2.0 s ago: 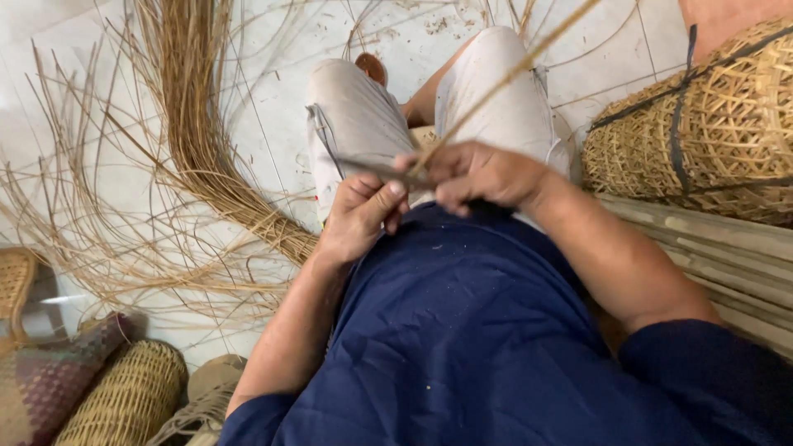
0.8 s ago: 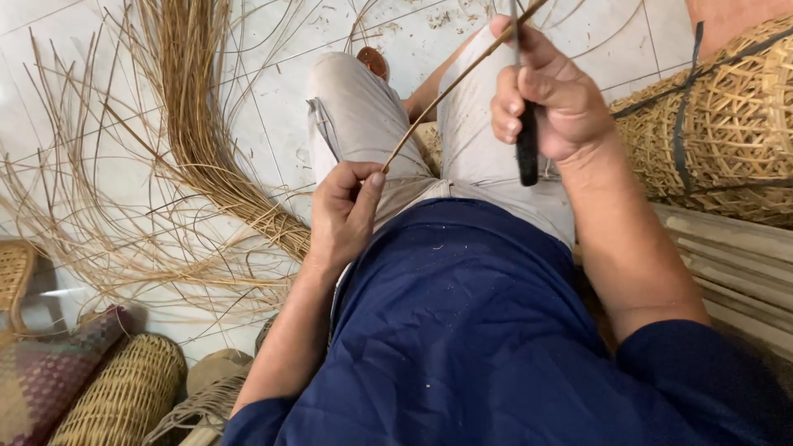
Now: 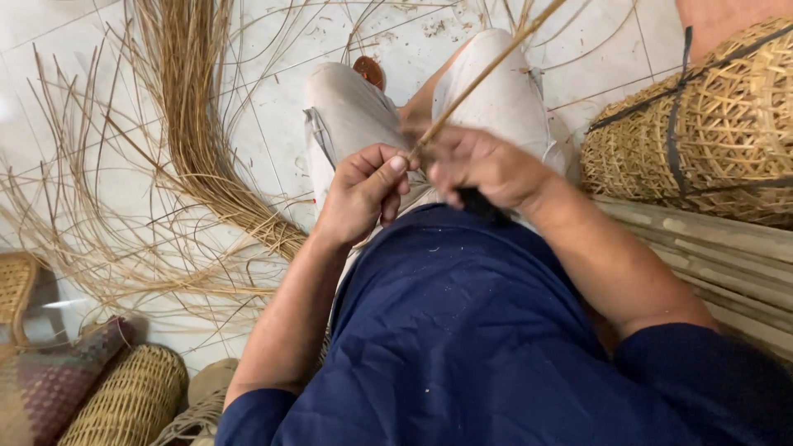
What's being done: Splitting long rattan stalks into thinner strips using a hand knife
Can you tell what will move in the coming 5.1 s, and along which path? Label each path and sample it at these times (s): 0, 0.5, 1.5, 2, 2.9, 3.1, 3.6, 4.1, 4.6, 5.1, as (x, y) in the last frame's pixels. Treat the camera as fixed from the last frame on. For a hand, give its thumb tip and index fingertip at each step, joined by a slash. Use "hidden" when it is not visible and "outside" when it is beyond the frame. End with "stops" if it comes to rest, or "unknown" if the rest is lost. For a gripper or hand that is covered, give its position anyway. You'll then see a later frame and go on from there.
black-handled knife: (436, 171) (408, 160) (396, 167) (391, 168) (421, 138) (461, 111) (467, 73) (416, 113) (376, 157) (387, 162)
long rattan strip: (473, 84) (476, 94) (431, 94) (428, 103) (442, 108) (443, 95) (471, 49) (443, 89) (417, 102) (414, 108)
left hand: (400, 159)/(412, 162) (409, 169)/(417, 171) (408, 173)/(410, 179) (389, 176)/(389, 187) (384, 176)/(379, 161) (314, 176)/(297, 156) (325, 210)/(330, 229) (387, 146)/(392, 132) (378, 157)/(388, 167) (387, 172)/(394, 171)
right hand: (433, 173)/(411, 140) (417, 172)/(398, 117) (418, 189)/(399, 136) (405, 187)/(384, 148) (432, 167)/(419, 108) (465, 129)/(453, 81) (467, 94)/(461, 70) (426, 131)/(412, 114) (397, 175)/(376, 141) (406, 181)/(393, 123)

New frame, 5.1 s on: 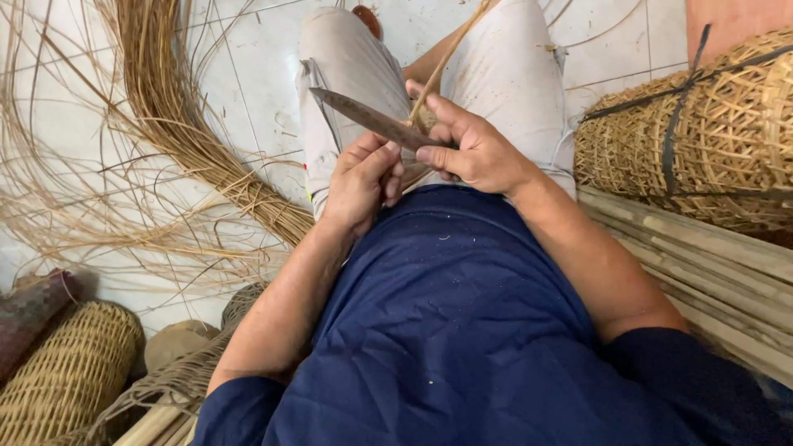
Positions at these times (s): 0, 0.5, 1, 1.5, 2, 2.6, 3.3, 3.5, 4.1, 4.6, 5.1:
black-handled knife: (399, 133) (389, 149) (386, 145) (385, 154) (433, 99) (515, 81) (466, 87) (479, 75) (414, 151) (404, 143) (471, 58)
long rattan strip: (436, 74) (431, 86) (425, 85) (430, 90) (436, 82) (447, 75) (447, 69) (433, 66) (458, 80) (438, 66) (410, 57)
left hand: (396, 144)/(403, 144) (397, 157)/(408, 163) (398, 152)/(401, 154) (406, 152)/(413, 155) (384, 156)/(394, 147) (385, 155)/(398, 164) (390, 150)/(399, 146) (372, 161)/(383, 165) (390, 152)/(406, 161) (373, 156)/(387, 163) (363, 156)/(379, 161)
right hand: (418, 157)/(410, 89) (407, 164)/(387, 101) (409, 161)/(391, 103) (408, 171)/(383, 111) (441, 122)/(421, 77) (512, 45)/(487, 8) (463, 96)/(441, 68) (471, 66)/(457, 44) (422, 146)/(391, 114) (409, 165)/(376, 121) (455, 56)/(442, 9)

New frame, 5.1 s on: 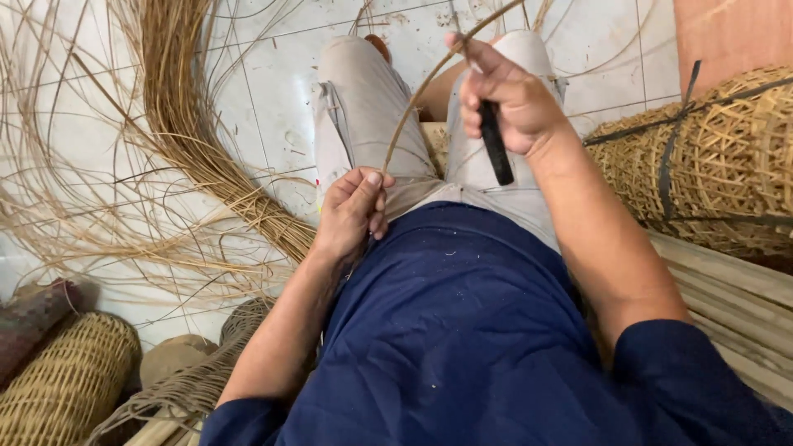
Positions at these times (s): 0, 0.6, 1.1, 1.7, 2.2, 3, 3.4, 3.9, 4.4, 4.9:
black-handled knife: (481, 87) (413, 162) (411, 151) (413, 160) (429, 163) (437, 129) (405, 173) (408, 143) (392, 154) (385, 163)
long rattan strip: (424, 84) (444, 88) (445, 85) (438, 87) (434, 82) (415, 92) (441, 91) (450, 100) (421, 93) (421, 101)
left hand: (375, 174)/(390, 179) (387, 166)/(401, 172) (383, 164)/(398, 170) (382, 163)/(396, 170) (384, 166)/(398, 173) (374, 173)/(385, 179) (381, 171)/(391, 179) (397, 157)/(396, 141) (378, 162)/(381, 164) (388, 170)/(391, 184)
right hand: (466, 84)/(455, 42) (423, 152)/(393, 115) (416, 173)/(386, 128) (418, 173)/(397, 144) (424, 166)/(399, 134) (426, 128)/(396, 100) (407, 185)/(374, 148) (410, 153)/(392, 128) (399, 167)/(377, 130) (398, 174)/(376, 131)

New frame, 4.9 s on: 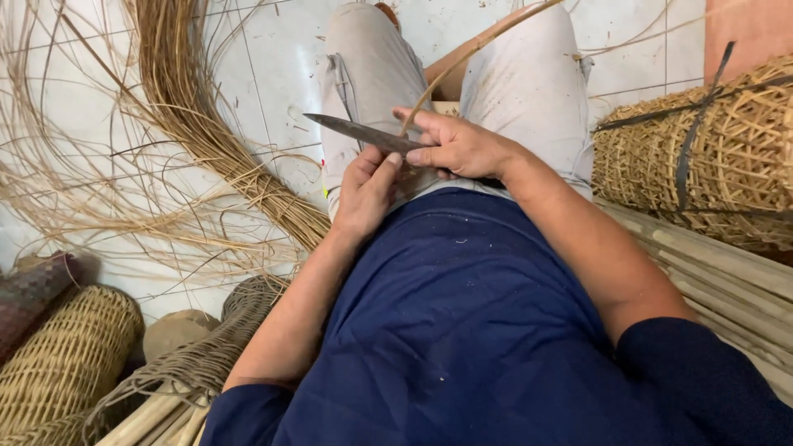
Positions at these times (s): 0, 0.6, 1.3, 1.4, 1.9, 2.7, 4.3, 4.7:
black-handled knife: (396, 145) (390, 147) (393, 159) (392, 161) (391, 159) (385, 167) hidden hidden
long rattan strip: (439, 79) (435, 86) (434, 84) (438, 90) (435, 86) (424, 96) (489, 79) (523, 75)
left hand: (400, 153)/(402, 168) (395, 152)/(400, 161) (392, 160)/(394, 176) (391, 167)/(400, 176) (398, 156)/(407, 168) (382, 171)/(392, 162) (280, 238)/(289, 243) (303, 217)/(313, 222)
right hand: (410, 158)/(388, 111) (401, 164)/(380, 134) (402, 170)/(375, 120) (403, 172)/(377, 122) (403, 172)/(380, 122) (400, 176)/(377, 135) unknown

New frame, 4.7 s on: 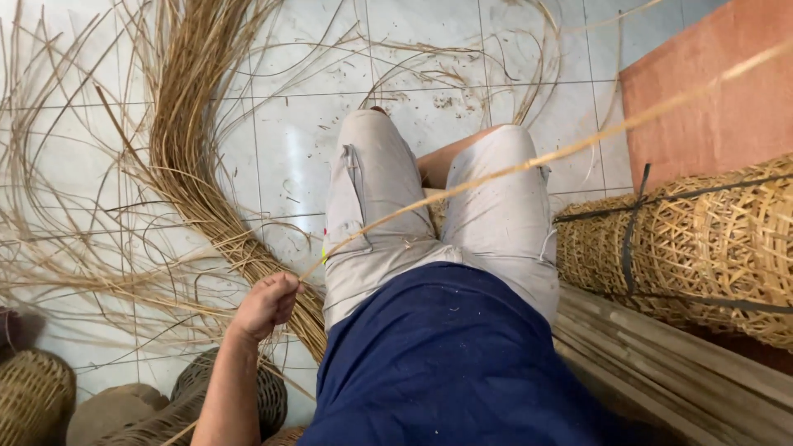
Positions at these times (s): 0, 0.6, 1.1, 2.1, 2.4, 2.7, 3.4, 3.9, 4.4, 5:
black-handled knife: hidden hidden (418, 221) (399, 220) (394, 227) (394, 226) (397, 225) (394, 226) (398, 230) (404, 224)
long rattan strip: (496, 175) (384, 180) (427, 182) (427, 187) (427, 185) (424, 188) (423, 183) (426, 188) (428, 182) (435, 182)
left hand: (294, 282)/(303, 288) (357, 227)/(367, 230) (404, 216)/(412, 204) (396, 227)/(399, 232) (406, 233)/(409, 222) (399, 232)/(402, 221) (399, 234)/(403, 232) (395, 234)/(403, 226) (394, 234)/(402, 223) (408, 222)/(415, 221)

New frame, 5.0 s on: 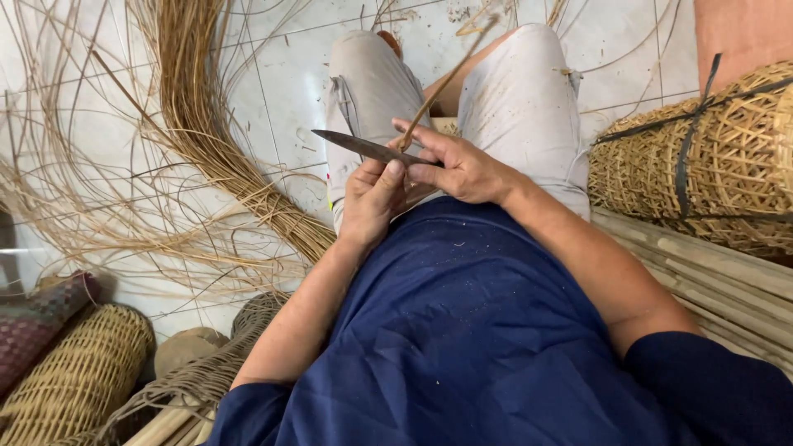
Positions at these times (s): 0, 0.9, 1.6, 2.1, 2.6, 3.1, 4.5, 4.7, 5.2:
black-handled knife: (396, 157) (406, 153) (484, 114) (486, 99) (429, 161) (499, 128) (444, 156) (442, 156) (475, 139)
long rattan strip: (428, 104) (413, 104) (425, 95) (435, 97) (443, 105) (448, 109) (447, 118) (448, 113) (445, 107)
left hand: (403, 155)/(411, 153) (381, 158)/(388, 161) (391, 153)/(403, 152) (396, 170)/(405, 173) (407, 170)/(416, 175) (405, 175)/(413, 177) (398, 183)/(407, 180) (398, 184)/(408, 181) (400, 174)/(412, 176)
right hand: (406, 170)/(385, 113) (440, 120)/(423, 93) (470, 93)/(449, 51) (480, 100)/(453, 56) (435, 174)/(400, 133) (479, 115)/(483, 135) (448, 169)/(423, 139) (447, 169)/(421, 139) (466, 147)/(450, 109)

